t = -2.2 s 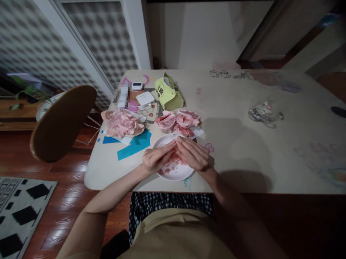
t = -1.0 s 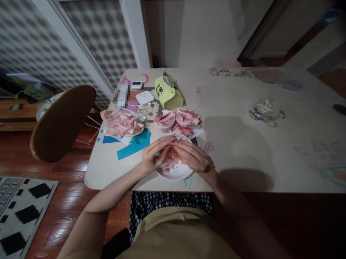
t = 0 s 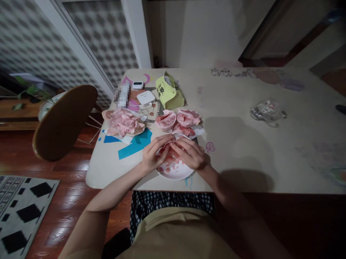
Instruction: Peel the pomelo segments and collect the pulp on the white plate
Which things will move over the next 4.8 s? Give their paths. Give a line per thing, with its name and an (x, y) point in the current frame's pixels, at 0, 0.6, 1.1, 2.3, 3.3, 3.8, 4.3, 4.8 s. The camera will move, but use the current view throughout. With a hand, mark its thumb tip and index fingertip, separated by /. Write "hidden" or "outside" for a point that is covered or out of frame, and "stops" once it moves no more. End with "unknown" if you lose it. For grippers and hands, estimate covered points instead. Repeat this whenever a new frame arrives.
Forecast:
partly peeled pink pomelo segment: (172, 146) (173, 146) (173, 146) (167, 143) (165, 142) (165, 146) stops
left hand: (168, 146)/(172, 139) (169, 147)/(174, 139) (169, 146)/(173, 140) (162, 142)/(162, 135) (164, 144)/(157, 140) (167, 145)/(166, 143) (166, 146)/(170, 142) (168, 145)/(172, 140)
right hand: (176, 149)/(169, 146) (175, 149)/(168, 148) (177, 148)/(170, 147) (179, 150)/(172, 148) (170, 149)/(171, 137) (176, 145)/(173, 136) (178, 148)/(174, 142) (177, 148)/(171, 144)

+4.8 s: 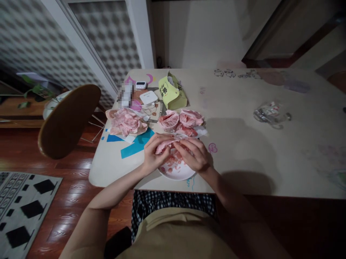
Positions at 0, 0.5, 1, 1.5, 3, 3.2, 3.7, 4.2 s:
partly peeled pink pomelo segment: (167, 147) (167, 147) (168, 148) (169, 149) (173, 147) (173, 148) (174, 151) (174, 145)
left hand: (170, 145)/(175, 140) (174, 145)/(175, 141) (171, 148)/(174, 146) (172, 150)/(173, 148) (169, 149)/(177, 142) (168, 149)/(177, 145) (169, 154)/(177, 152) (167, 149)/(173, 148)
right hand: (180, 149)/(174, 144) (180, 151)/(174, 144) (182, 156)/(175, 152) (184, 160)/(180, 153) (180, 150)/(174, 146) (181, 153)/(175, 149) (180, 160)/(177, 156) (182, 152)/(182, 148)

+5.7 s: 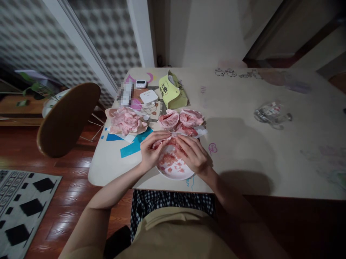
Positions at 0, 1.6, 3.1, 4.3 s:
partly peeled pink pomelo segment: (169, 141) (170, 146) (172, 147) (171, 151)
left hand: (169, 141)/(170, 137) (176, 150)/(176, 142) (176, 149)/(178, 145) (178, 155)/(177, 150)

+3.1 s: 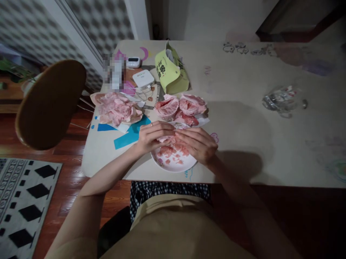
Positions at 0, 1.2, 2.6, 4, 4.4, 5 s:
partly peeled pink pomelo segment: (170, 139) (168, 144) (166, 135) (155, 128) (159, 129) (165, 132)
left hand: (174, 142)/(176, 136) (177, 148)/(176, 143) (171, 135)/(169, 132) (163, 124)/(160, 122) (164, 126)/(162, 124) (168, 129)/(167, 127)
right hand: (180, 141)/(173, 135) (180, 147)/(175, 144) (189, 136)/(187, 129) (175, 148)/(163, 143) (191, 121)/(187, 121) (171, 139)/(171, 128)

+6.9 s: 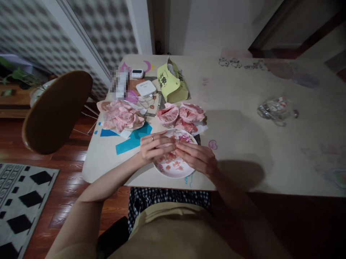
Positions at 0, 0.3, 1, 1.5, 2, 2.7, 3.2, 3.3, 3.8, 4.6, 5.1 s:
partly peeled pink pomelo segment: (171, 147) (161, 137) (168, 141) (172, 144) (166, 139) (171, 140) (172, 140) (172, 139) (171, 141) stops
left hand: (169, 153)/(175, 149) (162, 141)/(171, 137) (171, 141)/(173, 132) (173, 147)/(182, 140) (170, 139)/(170, 124) (177, 146)/(169, 123) (179, 148)/(173, 126) (177, 145)/(171, 128) (178, 152)/(172, 131) (176, 147)/(174, 132) (177, 150)/(173, 134)
right hand: (181, 156)/(174, 154) (186, 152)/(183, 149) (180, 143)/(176, 137) (181, 142)/(179, 140) (181, 141)/(182, 143) (178, 143)/(176, 136) (184, 138)/(181, 136) (185, 137)/(181, 135) (181, 141)/(175, 135) (181, 144)/(174, 139) (182, 142)/(177, 136)

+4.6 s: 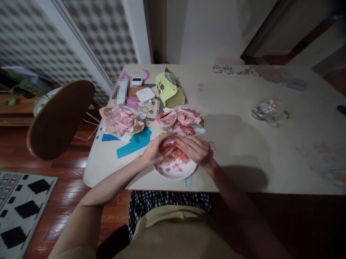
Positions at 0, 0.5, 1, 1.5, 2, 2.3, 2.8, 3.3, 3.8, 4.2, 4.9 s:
partly peeled pink pomelo segment: (169, 145) (171, 144) (172, 145) (173, 144) (174, 145) (173, 146) (173, 146) (172, 145) (166, 137) (168, 139) (172, 146)
left hand: (175, 149)/(173, 134) (175, 152)/(172, 137) (176, 151)/(177, 136) (173, 153)/(177, 143) (172, 155)/(176, 145) (170, 155)/(176, 148) (171, 154)/(174, 150) (165, 151)/(172, 150) (165, 145)/(164, 141) (168, 146)/(166, 140) (173, 153)/(172, 149)
right hand: (180, 146)/(172, 142) (181, 144)/(175, 138) (182, 143)/(177, 137) (185, 150)/(178, 145) (183, 148)/(177, 143) (187, 154)/(177, 150) (182, 151)/(179, 144) (183, 152)/(179, 146) (185, 147)/(180, 142) (178, 148)/(177, 139) (178, 149)/(176, 140)

